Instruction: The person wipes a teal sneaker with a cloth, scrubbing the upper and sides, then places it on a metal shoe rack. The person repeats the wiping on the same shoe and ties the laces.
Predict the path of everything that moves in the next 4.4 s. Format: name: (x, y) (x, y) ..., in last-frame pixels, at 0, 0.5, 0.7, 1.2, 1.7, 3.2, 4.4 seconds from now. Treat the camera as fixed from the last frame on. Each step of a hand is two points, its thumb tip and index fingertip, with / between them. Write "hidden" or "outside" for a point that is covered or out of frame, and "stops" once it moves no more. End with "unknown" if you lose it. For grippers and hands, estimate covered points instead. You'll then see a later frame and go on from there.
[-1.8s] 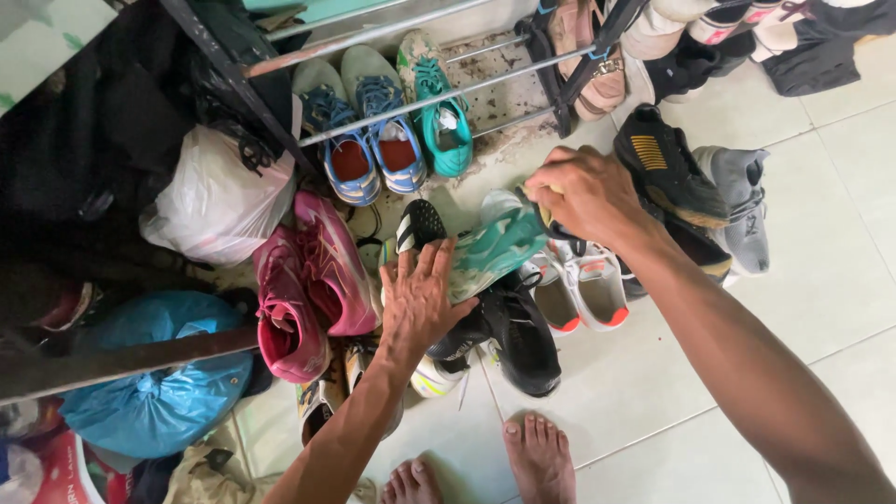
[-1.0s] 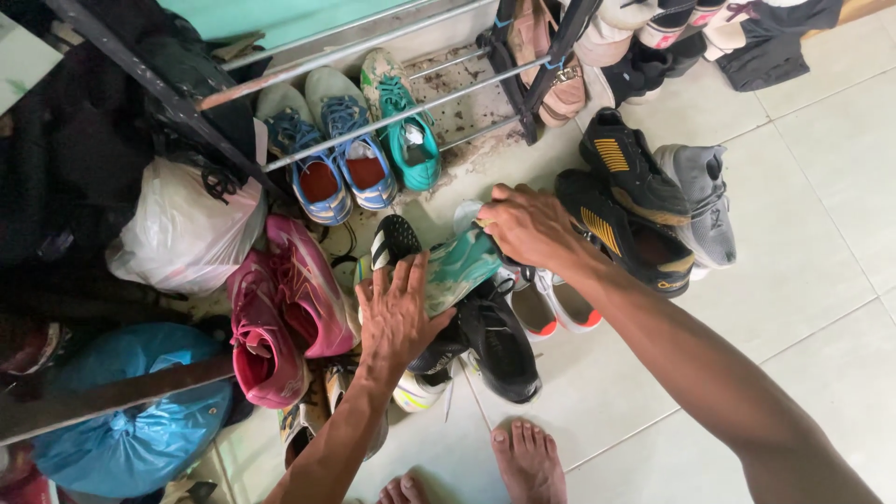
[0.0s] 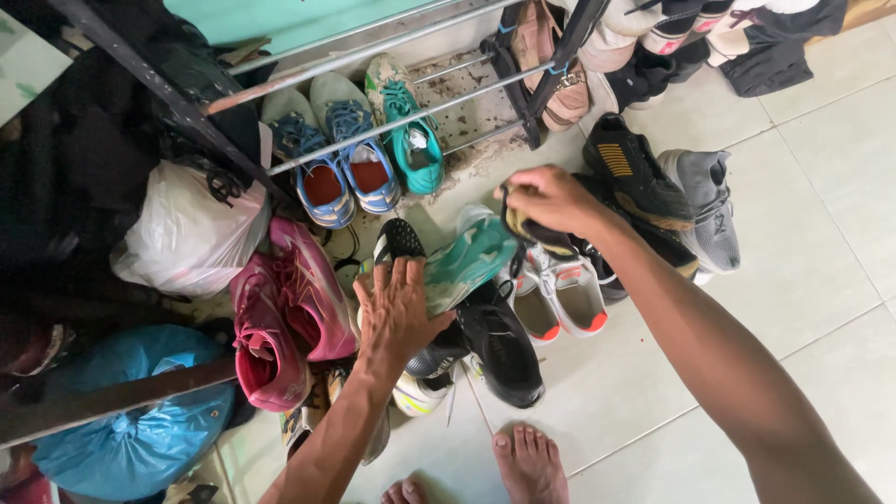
teal and white sneaker: (449, 274) (454, 276) (453, 271) (442, 286) (433, 289) (394, 297) (367, 249)
yellow and gray cloth: (532, 230) (517, 250) (530, 213) (522, 259) (488, 244) (443, 229) (441, 221)
left hand: (449, 324)/(418, 265) (469, 306)/(447, 253) (458, 300)/(443, 248) (432, 308)/(451, 271) (439, 312)/(438, 263) (379, 227)/(386, 238) (378, 238)/(391, 215)
right hand: (513, 213)/(510, 220) (495, 212)/(511, 233) (515, 173)/(523, 197) (488, 237)/(492, 239) (480, 220)/(484, 218) (487, 211)/(488, 209) (476, 216)/(479, 207)

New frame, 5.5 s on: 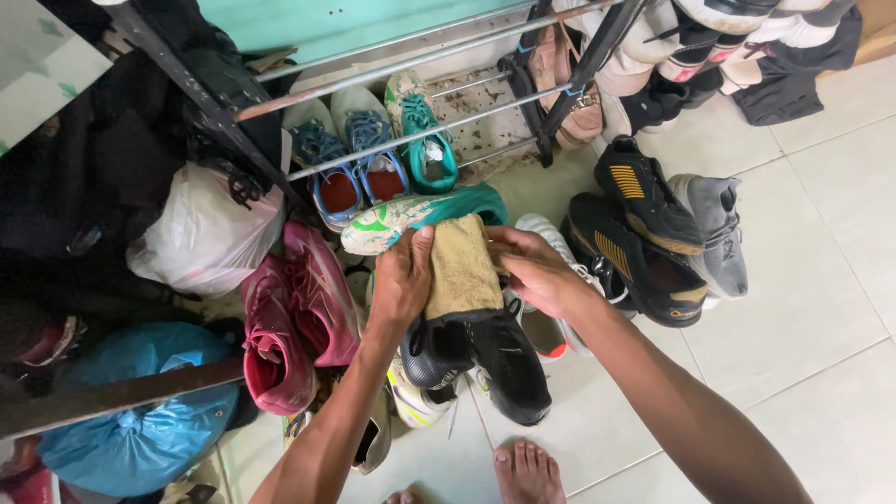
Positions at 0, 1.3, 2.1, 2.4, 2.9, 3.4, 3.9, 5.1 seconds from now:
teal and white sneaker: (423, 216) (428, 241) (451, 292) (424, 298) (408, 294) (407, 285) (421, 294) (433, 297)
yellow and gray cloth: (462, 266) (470, 205) (486, 247) (492, 262) (501, 285) hidden hidden (508, 301)
left hand: (423, 225)/(426, 262) (419, 275)/(403, 234) (448, 292)/(425, 268) (386, 224)/(358, 213) (411, 305)/(397, 283) (394, 326)/(375, 258) (416, 334)/(404, 272) (436, 330)/(423, 273)
right hand: (479, 254)/(470, 232) (479, 237)/(455, 218) (491, 256)/(479, 231) (454, 307)/(439, 250) (489, 240)/(497, 245) (434, 261)/(416, 252) (458, 265)/(418, 265) (461, 273)/(447, 273)

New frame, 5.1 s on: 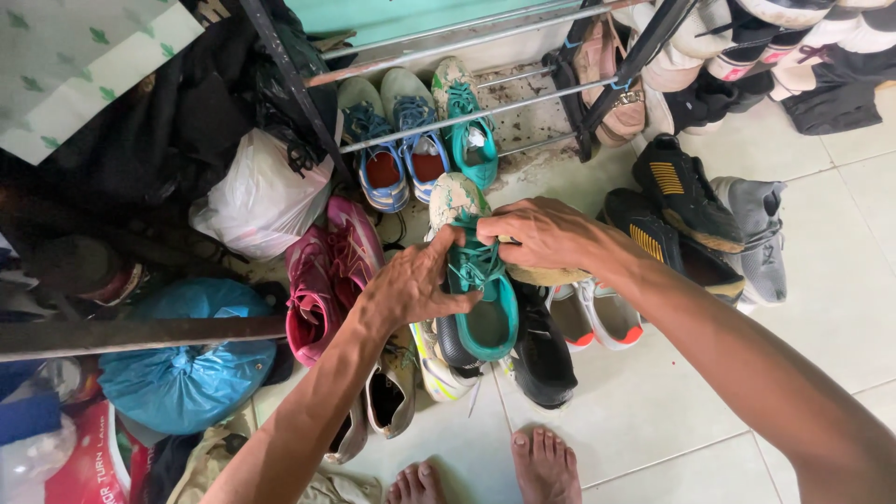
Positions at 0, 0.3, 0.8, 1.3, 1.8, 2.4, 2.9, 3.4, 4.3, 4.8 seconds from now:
yellow and gray cloth: (546, 274) (539, 275) (531, 269) (532, 278) (528, 274) (539, 291) (539, 299) hidden hidden hidden
left hand: (475, 297)/(465, 244) (469, 301)/(457, 249) (470, 289)/(458, 236) (467, 284)/(457, 247) (464, 280)/(457, 254) (465, 278)/(458, 253) (459, 281)/(459, 248) (447, 279)/(443, 257) (451, 272)/(449, 268) (450, 274)/(445, 278)
right hand: (502, 245)/(488, 244) (500, 240)/(461, 215) (487, 241)/(472, 230) (491, 248)/(460, 231) (492, 248)/(467, 232) (492, 261)/(463, 240) (492, 260)/(483, 231) (484, 275)/(506, 281) (480, 267)/(485, 263) (490, 268)/(485, 274)

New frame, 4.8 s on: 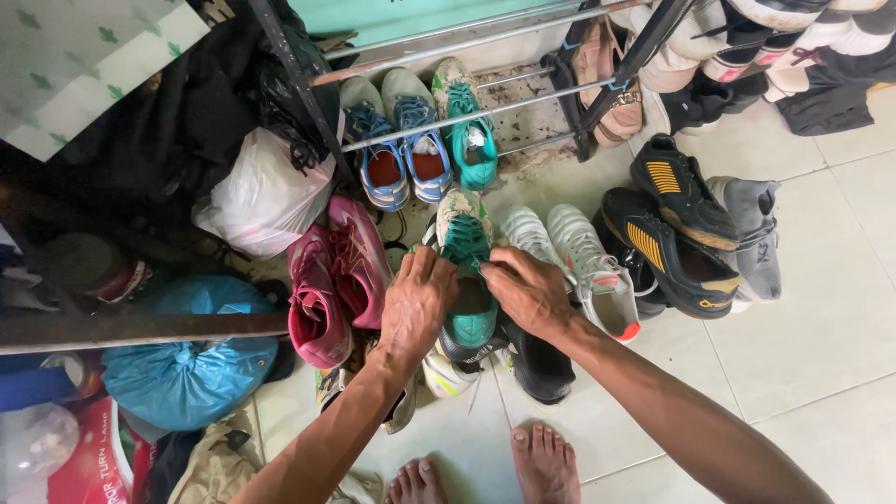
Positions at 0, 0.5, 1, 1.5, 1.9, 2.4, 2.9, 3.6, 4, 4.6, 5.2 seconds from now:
left hand: (450, 274)/(445, 277) (457, 277)/(449, 274) (453, 276)/(444, 278) (456, 270)/(449, 270) (456, 272)/(450, 269) (457, 285)/(442, 244) (453, 288)/(444, 238) (457, 281)/(461, 256) (446, 288)/(449, 276) (466, 300)/(462, 270) (450, 296)/(453, 285)
right hand: (489, 267)/(484, 274) (483, 263)/(486, 259) (483, 278)/(499, 239) (486, 264)/(480, 267) (476, 267)/(482, 245) (496, 259)/(487, 263) (475, 290)/(478, 264) (480, 267)/(490, 263) (487, 278)/(500, 287) (494, 282)/(507, 298) (492, 290)/(496, 304)

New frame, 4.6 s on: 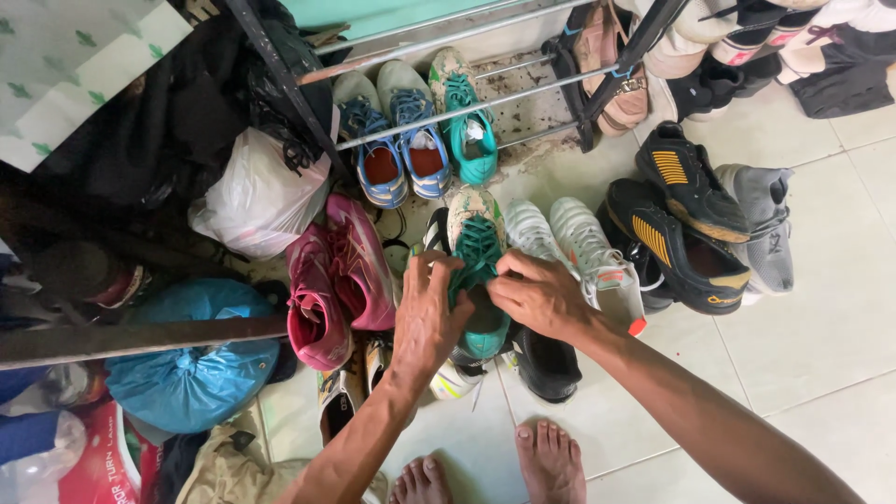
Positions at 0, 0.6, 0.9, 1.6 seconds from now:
right hand: (492, 280)/(506, 296) (489, 289)/(494, 303) (490, 293)/(492, 263) (491, 270)/(494, 276)

